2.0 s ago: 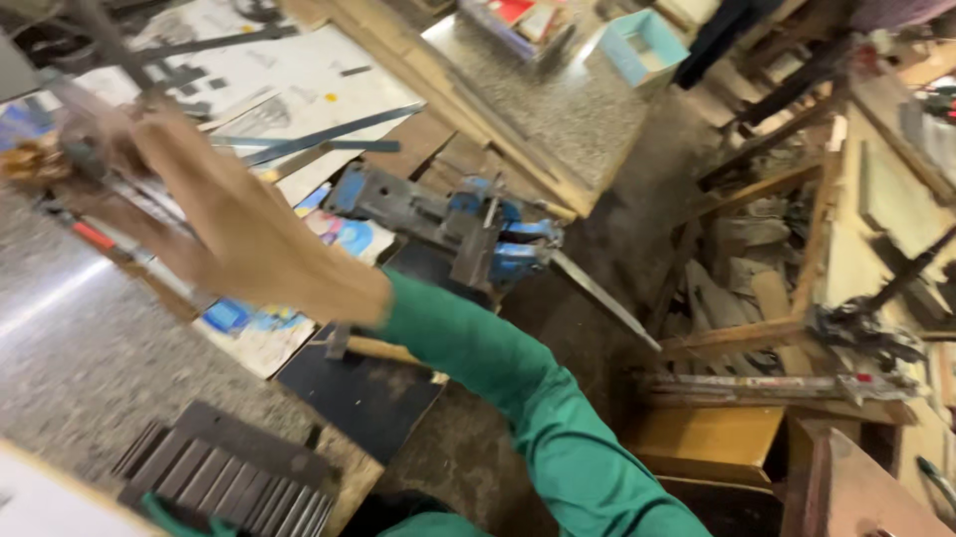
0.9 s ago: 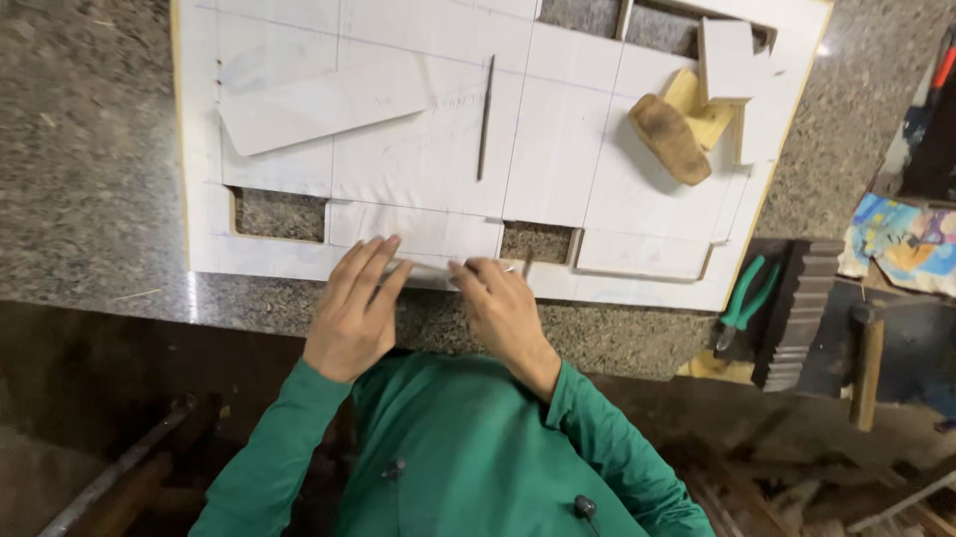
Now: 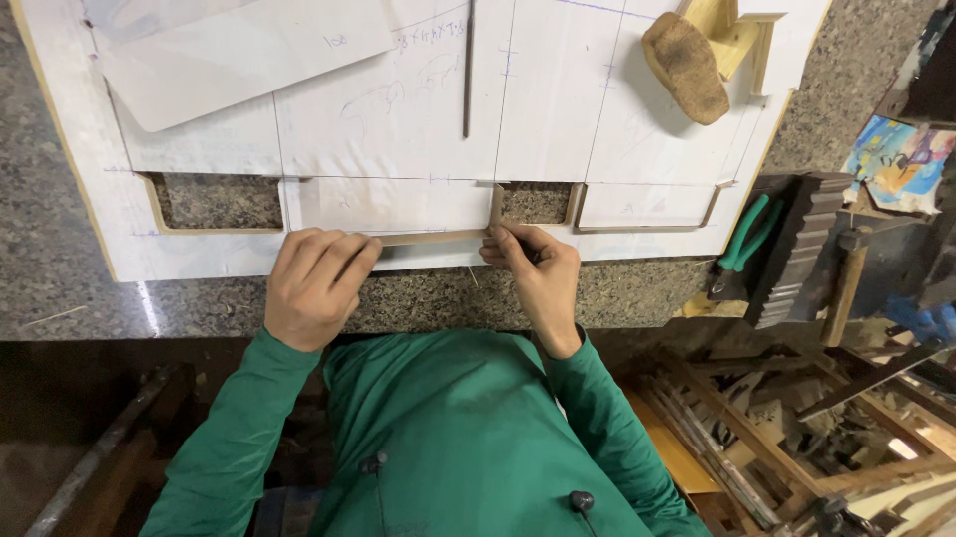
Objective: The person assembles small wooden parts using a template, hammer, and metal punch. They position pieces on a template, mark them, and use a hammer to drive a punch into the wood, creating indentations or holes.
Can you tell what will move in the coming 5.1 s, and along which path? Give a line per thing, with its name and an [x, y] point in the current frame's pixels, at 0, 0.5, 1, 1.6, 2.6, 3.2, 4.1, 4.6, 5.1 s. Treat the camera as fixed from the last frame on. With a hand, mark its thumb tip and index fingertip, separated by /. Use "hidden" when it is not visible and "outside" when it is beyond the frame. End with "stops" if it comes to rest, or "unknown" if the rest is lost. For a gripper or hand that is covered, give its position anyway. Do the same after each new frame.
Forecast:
U-shaped bent metal strip: [391, 239] [385, 233] [376, 232] [369, 229] [357, 216] [351, 217] [356, 218] [353, 221] [371, 231]
thin metal file: [469, 67] [469, 67] [469, 67] [507, 182] [508, 191] [505, 183] [481, 191] [524, 169] [518, 256]
left hand: [350, 261]/[370, 240] [386, 257]/[395, 237] [366, 251]/[387, 236] [361, 244]/[378, 235] [383, 226]/[382, 221] [384, 221]/[379, 225] [386, 223]/[381, 226] [383, 224]/[377, 228] [384, 237]/[386, 232]
right hand: [502, 233]/[496, 223] [490, 228]/[485, 221] [495, 156]/[475, 120] [486, 189]/[473, 169] [483, 213]/[439, 199] [485, 198]/[446, 191] [458, 215]/[419, 203] [484, 182]/[461, 175] [492, 249]/[495, 231]

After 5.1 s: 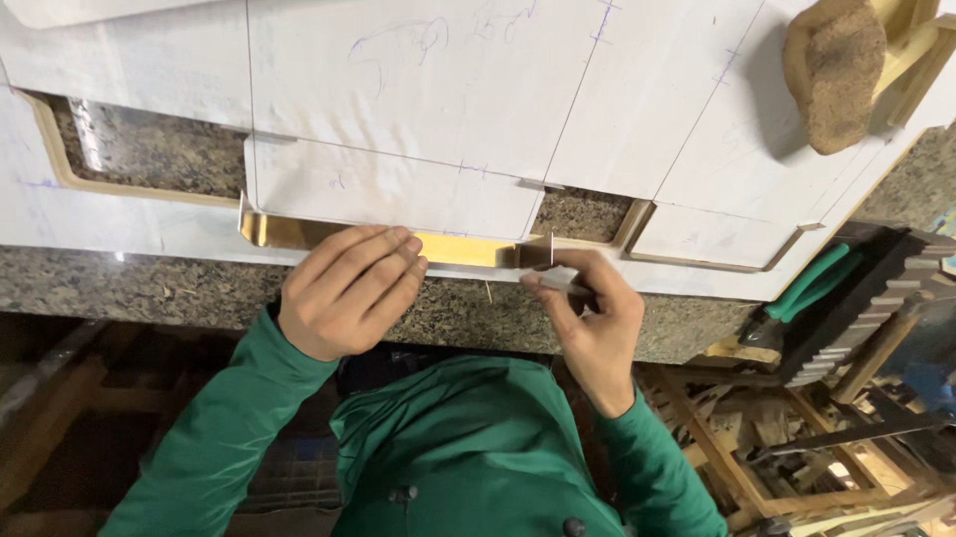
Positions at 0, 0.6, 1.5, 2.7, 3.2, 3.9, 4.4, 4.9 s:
U-shaped bent metal strip: [400, 246] [406, 244] [405, 201] [438, 155] [442, 148] [445, 132] [445, 132] [457, 141]
thin metal file: [568, 285] [554, 299] outside [544, 194] [590, 176] [593, 166] [591, 156] [566, 152]
small plywood block with one white face: outside outside outside [498, 98] [498, 98] [498, 98] [498, 98] [514, 109]
long white wooden piece: [90, 9] [90, 9] [90, 9] [90, 9] [90, 9] outside outside outside
left hand: [414, 259]/[417, 255] [421, 261]/[433, 248] [412, 226]/[430, 201] [444, 190]/[454, 180] [447, 188]/[462, 164] [330, 51]/[304, 1] [479, 165]/[482, 93] [482, 150]/[495, 126]
right hand: [542, 282]/[549, 261] [535, 267]/[542, 251] outside [567, 192]/[572, 157] [565, 173]/[580, 133] [565, 167]/[580, 122] [575, 175]/[577, 124] [580, 175]/[544, 139]

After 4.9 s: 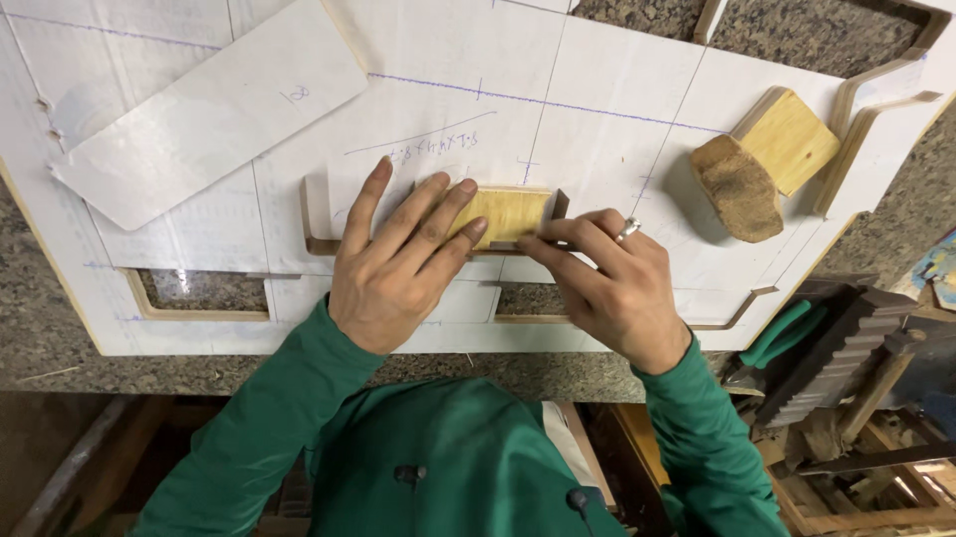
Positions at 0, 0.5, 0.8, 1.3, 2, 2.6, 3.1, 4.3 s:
U-shaped bent metal strip: [433, 249] [436, 249] [438, 246] [436, 244] [435, 240] [454, 254] [508, 380] [520, 441]
thin metal file: [553, 245] [568, 247] [570, 247] [554, 251] [584, 254] [746, 313] [754, 363] [765, 405]
small plywood block with one white face: [490, 216] [493, 216] [496, 215] [496, 212] [484, 204] [493, 207] [806, 228] [806, 228]
left hand: [464, 245]/[476, 220] [463, 248]/[477, 222] [464, 243]/[477, 219] [463, 241]/[478, 215] [461, 235]/[476, 207] [444, 247]/[441, 231] [502, 414]/[491, 426] [486, 388]/[486, 387]
right hand: [571, 264]/[527, 237] [549, 273]/[509, 240] [562, 271]/[527, 241] [537, 263]/[505, 236] [566, 265]/[522, 230] [675, 229]/[675, 217] [701, 281]/[707, 263] [706, 321]/[718, 295]

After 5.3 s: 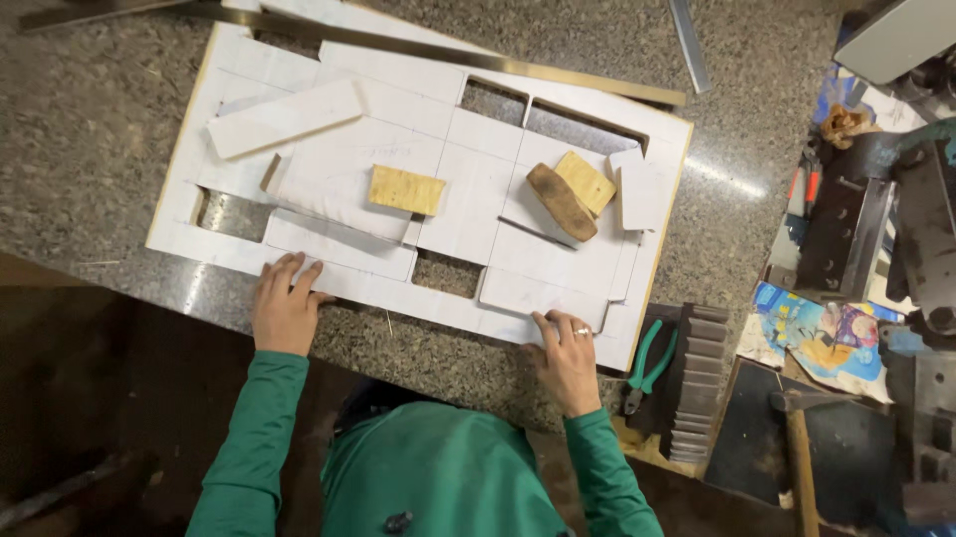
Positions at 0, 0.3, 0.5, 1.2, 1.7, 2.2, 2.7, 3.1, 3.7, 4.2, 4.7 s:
long straight metal strip: [426, 51] [426, 51] [426, 51] [426, 51] [426, 51] [426, 51] [485, 13] outside outside outside outside
long straight metal strip: [97, 10] [97, 10] [97, 10] [97, 10] [97, 10] [97, 10] [97, 10] [97, 10] outside outside outside
left hand: [327, 293]/[317, 266] [326, 274]/[321, 249] [324, 266]/[319, 242] [342, 233]/[335, 203] [353, 232]/[350, 207] [436, 299]/[414, 281] [450, 295]/[431, 281] [448, 289]/[431, 274] [447, 294]/[431, 281] [454, 292]/[438, 278] [461, 298]/[449, 286]
right hand: [528, 345]/[539, 312] [523, 339]/[539, 306] [518, 341]/[536, 308] [507, 328]/[525, 300] [512, 329]/[527, 300] [610, 179]/[627, 160] [631, 39]/[635, 34] outside outside outside [852, 31]/outside

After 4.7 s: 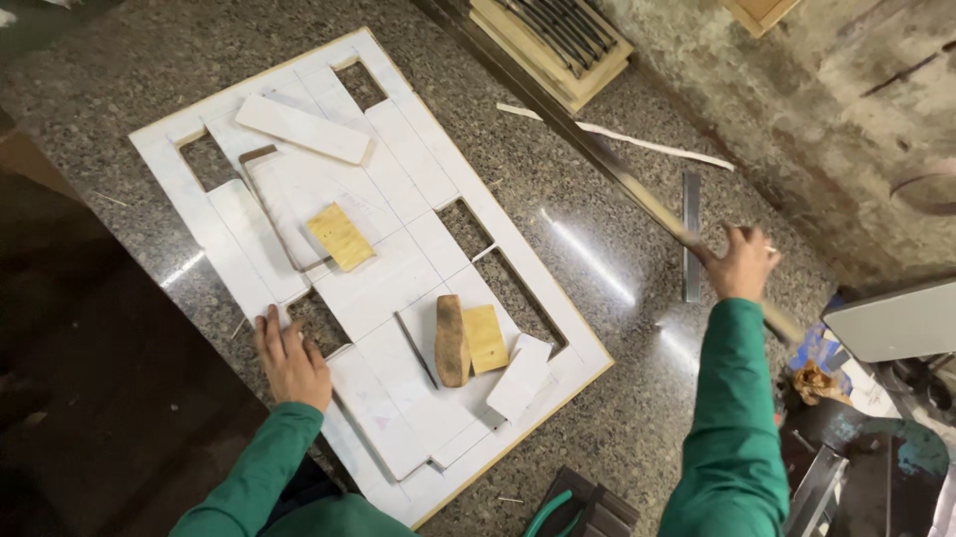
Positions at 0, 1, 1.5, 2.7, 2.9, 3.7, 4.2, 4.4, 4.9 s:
U-shaped bent metal strip: [267, 218] [267, 218] [267, 218] [267, 218] [183, 196] [193, 184] [184, 194] [241, 206] [274, 214]
small plywood block with one white face: [341, 237] [341, 237] [341, 237] [341, 237] [341, 237] [356, 239] [336, 309] [334, 316] [296, 331]
large white template board with cutouts: [369, 261] [369, 261] [334, 195] [303, 201] [306, 189] [288, 201] stops
long straight metal strip: [590, 149] [549, 133] stops
long straight metal strip: [560, 125] [547, 153] stops
left hand: [309, 337]/[301, 320] [271, 285]/[266, 234] [237, 299]/[261, 241] [188, 308]/[196, 259] [198, 291]/[210, 239] [211, 267]/[208, 205] [208, 223]/[219, 218] [252, 231]/[264, 219] [270, 337]/[288, 333]
right hand: [700, 246]/[719, 228] [368, 446]/[403, 397] [365, 459]/[387, 411] [373, 419]/[397, 383] [353, 360]/[376, 327] [389, 278]/[361, 256] [374, 345]/[334, 321] [372, 352]/[331, 329] [340, 361]/[298, 342]

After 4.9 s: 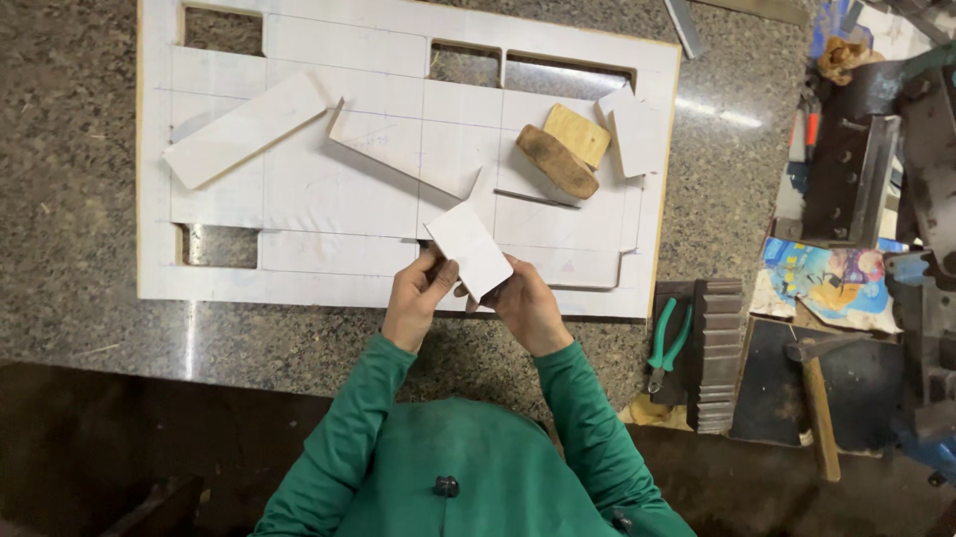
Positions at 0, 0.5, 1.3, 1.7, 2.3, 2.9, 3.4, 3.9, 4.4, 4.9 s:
U-shaped bent metal strip: [400, 170] [414, 198] [729, 180] [739, 216] stops
small plywood block with one white face: [469, 251] [414, 287] [427, 271] [421, 275] [400, 266] [396, 277] [399, 291] [405, 272] [409, 275] [421, 281]
small oblong white wooden piece: [635, 139] [635, 139] [635, 139] [635, 139] [635, 139] [635, 139] [677, 176] [694, 182] [647, 173] [681, 200]
small angled white wooden piece: [614, 104] [614, 104] [614, 104] [614, 104] [614, 104] [614, 104] [614, 104] [614, 104] [614, 104] [734, 279]
left hand: [452, 264]/[462, 256] [398, 297]/[400, 287] [414, 279]/[408, 264] [412, 274]/[408, 257] [390, 272]/[381, 250] [375, 286]/[360, 263] [373, 306]/[353, 281] [378, 287]/[355, 264] [382, 286]/[362, 268] [396, 286]/[378, 263]
right hand: [513, 258]/[473, 259] [466, 223]/[458, 205] [722, 215]/[728, 215] [622, 242]/[625, 238] [583, 244]/[584, 238] [593, 247]/[601, 229] [632, 201]/[667, 162] [659, 207]/[715, 180] [615, 209]/[653, 153] [684, 259]/[751, 199]

